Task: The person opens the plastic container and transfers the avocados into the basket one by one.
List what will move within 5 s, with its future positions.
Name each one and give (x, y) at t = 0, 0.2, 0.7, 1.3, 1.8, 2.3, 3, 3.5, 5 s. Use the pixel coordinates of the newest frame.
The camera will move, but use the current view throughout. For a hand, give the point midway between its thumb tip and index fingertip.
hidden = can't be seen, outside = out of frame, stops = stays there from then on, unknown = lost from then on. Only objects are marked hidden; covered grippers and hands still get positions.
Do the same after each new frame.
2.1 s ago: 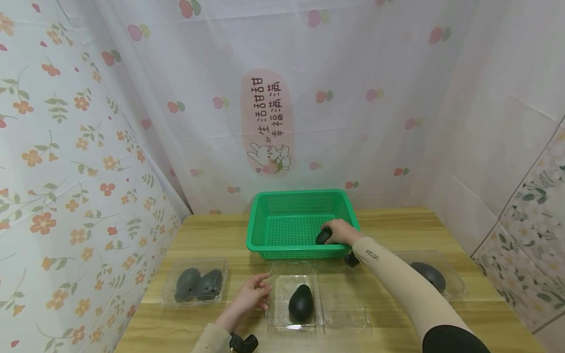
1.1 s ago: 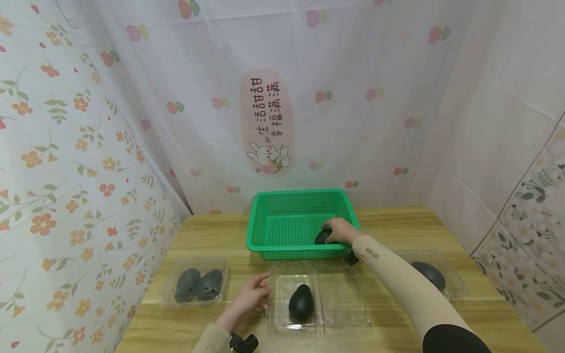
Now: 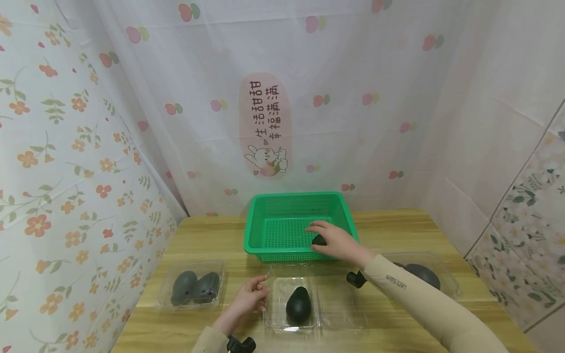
right hand: (311, 240) (308, 248) (298, 275) (297, 298) (296, 306) (296, 315) (295, 316) (295, 317) (293, 304)

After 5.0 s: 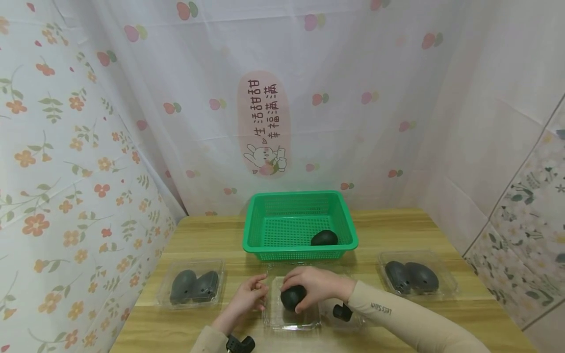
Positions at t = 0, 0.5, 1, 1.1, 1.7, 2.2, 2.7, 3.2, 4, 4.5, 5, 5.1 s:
dark green avocado: (293, 296) (294, 288) (297, 275) (298, 272) (301, 259) (303, 248) (304, 238) (305, 232) stops
right hand: (292, 303) (293, 294) (295, 280) (296, 278) (298, 264) (300, 252) (301, 241) (301, 235) (304, 230) (302, 232) stops

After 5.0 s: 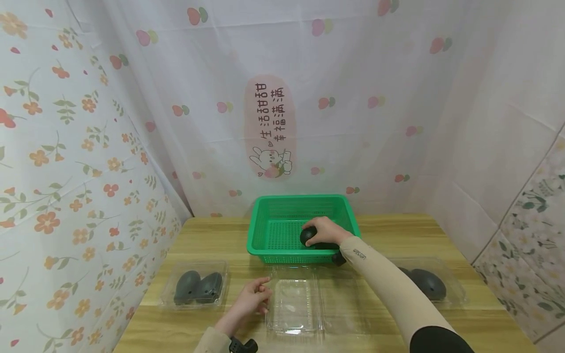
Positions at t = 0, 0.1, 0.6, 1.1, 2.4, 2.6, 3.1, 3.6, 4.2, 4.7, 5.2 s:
right hand: (306, 237) (306, 238) (309, 243) (310, 246) (309, 243) (312, 239) (350, 239) (428, 259) (445, 272) stops

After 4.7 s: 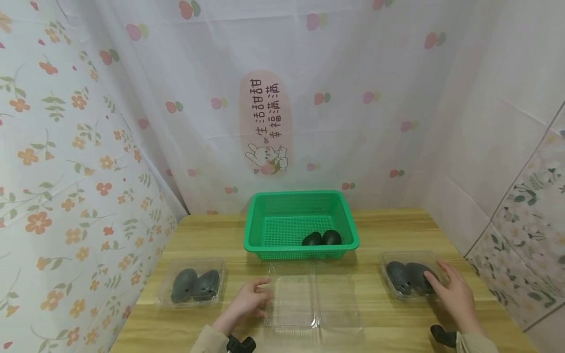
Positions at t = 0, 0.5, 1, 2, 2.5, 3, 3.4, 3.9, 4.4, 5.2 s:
clear plastic clamshell container: (313, 299) (307, 296) (292, 285) (218, 229) (185, 227) (186, 223) (200, 217) (210, 227) (214, 232) (213, 237)
left hand: (273, 290) (264, 284) (248, 267) (183, 235) (169, 230) (157, 227) (160, 225) (175, 222) (182, 227) (181, 238)

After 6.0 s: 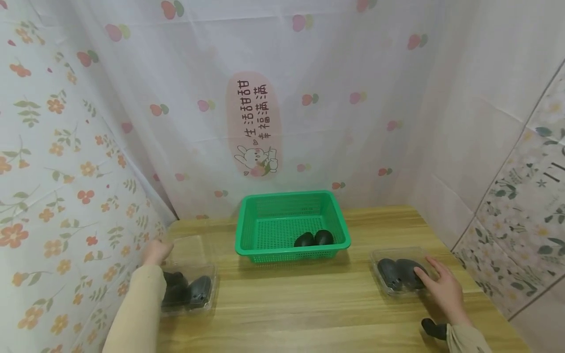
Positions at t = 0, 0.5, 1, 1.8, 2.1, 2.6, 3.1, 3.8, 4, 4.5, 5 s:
clear plastic clamshell container with two avocados: (403, 273) (393, 275) (378, 279) (348, 286) (338, 287) (317, 290) (301, 290) (292, 291) stops
left hand: (166, 244) (193, 221) (239, 225) (284, 270) (287, 278) (287, 284) (276, 283) (268, 283) stops
right hand: (426, 264) (416, 265) (399, 269) (373, 276) (363, 278) (342, 284) (326, 289) (317, 288) (305, 286) (283, 298) (283, 299)

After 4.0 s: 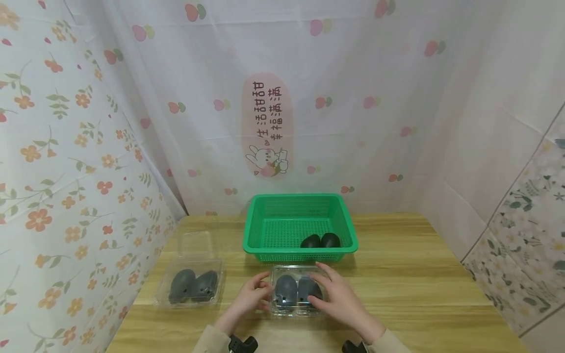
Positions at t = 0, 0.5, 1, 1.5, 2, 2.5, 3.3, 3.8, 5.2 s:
right hand: (311, 287) (288, 297) (288, 299) (287, 296) (288, 295) (289, 293) (291, 279) (289, 275) (303, 261)

